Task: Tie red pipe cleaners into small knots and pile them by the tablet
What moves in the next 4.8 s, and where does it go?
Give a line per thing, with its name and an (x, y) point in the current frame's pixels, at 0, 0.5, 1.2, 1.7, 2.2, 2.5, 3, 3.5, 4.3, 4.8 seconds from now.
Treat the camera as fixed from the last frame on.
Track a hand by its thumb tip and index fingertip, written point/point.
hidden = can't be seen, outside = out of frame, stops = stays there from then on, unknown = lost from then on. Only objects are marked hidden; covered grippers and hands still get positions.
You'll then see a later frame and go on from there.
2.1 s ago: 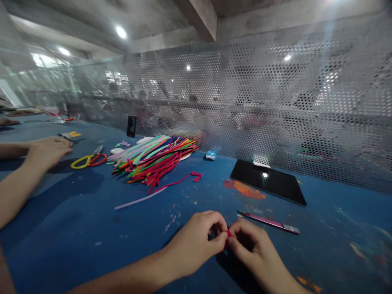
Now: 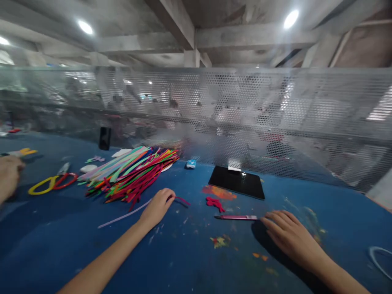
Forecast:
red pipe cleaner: (178, 199) (185, 213) (199, 237) (195, 235) (190, 211) (196, 193) (192, 205) (189, 225) (192, 217) (189, 208)

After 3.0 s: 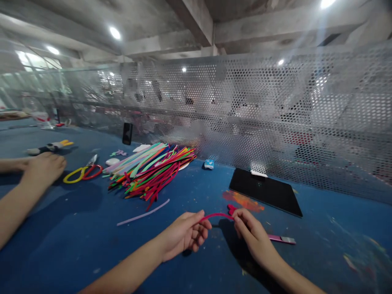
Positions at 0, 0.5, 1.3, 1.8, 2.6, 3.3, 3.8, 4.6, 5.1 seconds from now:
red pipe cleaner: (218, 215) (217, 241) (221, 232) (218, 220) (218, 229) (216, 234) (215, 232) (215, 234) (216, 238)
left hand: (204, 208)/(209, 227) (218, 235)/(218, 256) (217, 234)/(217, 238) (212, 225)/(215, 222) (216, 239)/(220, 234) (224, 243)/(211, 238) (220, 237)/(217, 239) (224, 245)/(213, 242) (222, 249)/(215, 245)
right hand: (236, 217)/(234, 223) (224, 242)/(217, 236) (228, 238)/(225, 240) (230, 238)/(225, 225) (225, 242)/(221, 249) (220, 247)/(209, 248) (219, 241)/(213, 244) (220, 243)/(221, 252) (220, 245)/(220, 252)

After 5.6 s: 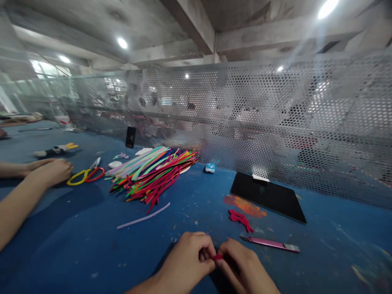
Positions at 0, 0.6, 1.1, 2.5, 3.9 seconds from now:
red pipe cleaner: (218, 257) (221, 246) (230, 266) (227, 246) (222, 270)
left hand: (214, 264)/(217, 266) (219, 252)/(220, 256) (220, 258)/(217, 260) (224, 263)/(223, 265) (215, 281)/(225, 290)
right hand: (221, 261)/(219, 264) (221, 247)/(222, 253) (227, 260)/(221, 249) (223, 250)/(225, 244) (219, 275)/(217, 264)

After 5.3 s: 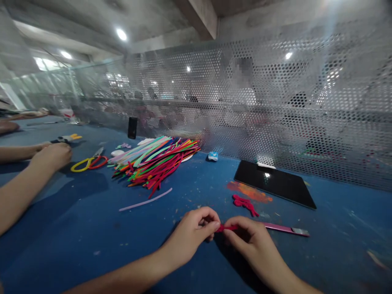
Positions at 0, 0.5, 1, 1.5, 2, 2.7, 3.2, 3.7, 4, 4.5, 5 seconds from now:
red pipe cleaner: (224, 228) (223, 232) (222, 236) (226, 223) (232, 252) (224, 243) (224, 241) (225, 241) (227, 242) (222, 254) (251, 237)
pink metal tweezers: (279, 227) (279, 227) (279, 227) (279, 227) (295, 239) (244, 253) (231, 254) (229, 261) (233, 268) (298, 260) (336, 277)
left hand: (221, 224)/(220, 227) (224, 238)/(221, 241) (224, 234)/(221, 238) (224, 229)/(223, 234) (227, 249)/(229, 258) (217, 260)/(226, 255) (213, 262)/(224, 256) (212, 260)/(221, 262) (212, 260)/(223, 259) (218, 249)/(219, 254) (244, 239)/(247, 245)
right hand: (225, 230)/(222, 234) (240, 257)/(221, 245) (227, 239)/(222, 240) (242, 229)/(238, 218) (305, 261)/(299, 255) (273, 291)/(250, 252) outside/(238, 263) outside/(233, 264) outside/(237, 277) (284, 279)/(271, 250) (248, 239)/(251, 246)

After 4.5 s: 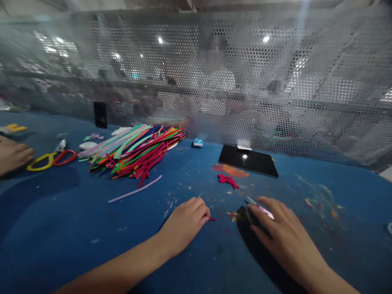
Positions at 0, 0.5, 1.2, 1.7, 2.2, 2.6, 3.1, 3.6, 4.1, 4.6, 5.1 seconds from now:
red pipe cleaner: (211, 219) (233, 201) (220, 211) (222, 214) (224, 216) (206, 185) (209, 186) (209, 190) (211, 189) (212, 198) (213, 196)
left hand: (208, 217)/(209, 220) (229, 204)/(230, 208) (221, 214)/(225, 214) (208, 234)/(223, 247) (214, 215)/(218, 216) (207, 188)/(205, 187) (210, 186)/(207, 190) (210, 186)/(209, 188) (213, 195)/(214, 189) (212, 200)/(215, 201) (209, 219)/(209, 221)
right hand: (255, 225)/(246, 209) (231, 203)/(233, 208) (231, 216)/(232, 224) unknown

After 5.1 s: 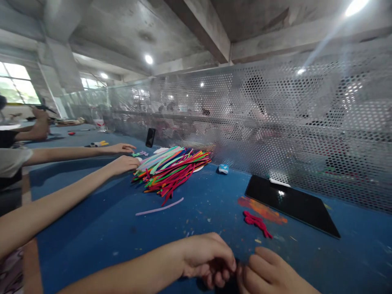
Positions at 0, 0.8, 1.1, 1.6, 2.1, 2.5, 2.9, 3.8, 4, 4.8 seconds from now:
red pipe cleaner: (238, 238) (240, 236) (235, 234) (239, 229) (240, 227) (241, 234) (242, 235) (240, 232) (241, 230) (236, 237)
left hand: (230, 268)/(231, 273) (238, 230)/(235, 235) (238, 229)/(232, 233) (243, 238)/(242, 234) (241, 236)/(239, 235) (238, 247)/(239, 248) (238, 240)/(236, 246) (237, 229)/(233, 234) (241, 236)/(235, 240) (240, 242)/(236, 237)
right hand: (240, 274)/(241, 290) (243, 228)/(238, 246) (239, 241)/(235, 247) (241, 234)/(241, 250) (243, 232)/(242, 229) (242, 234)/(242, 241) (242, 235)/(238, 237) (245, 234)/(247, 246) (246, 232)/(247, 243) (238, 241)/(235, 245)

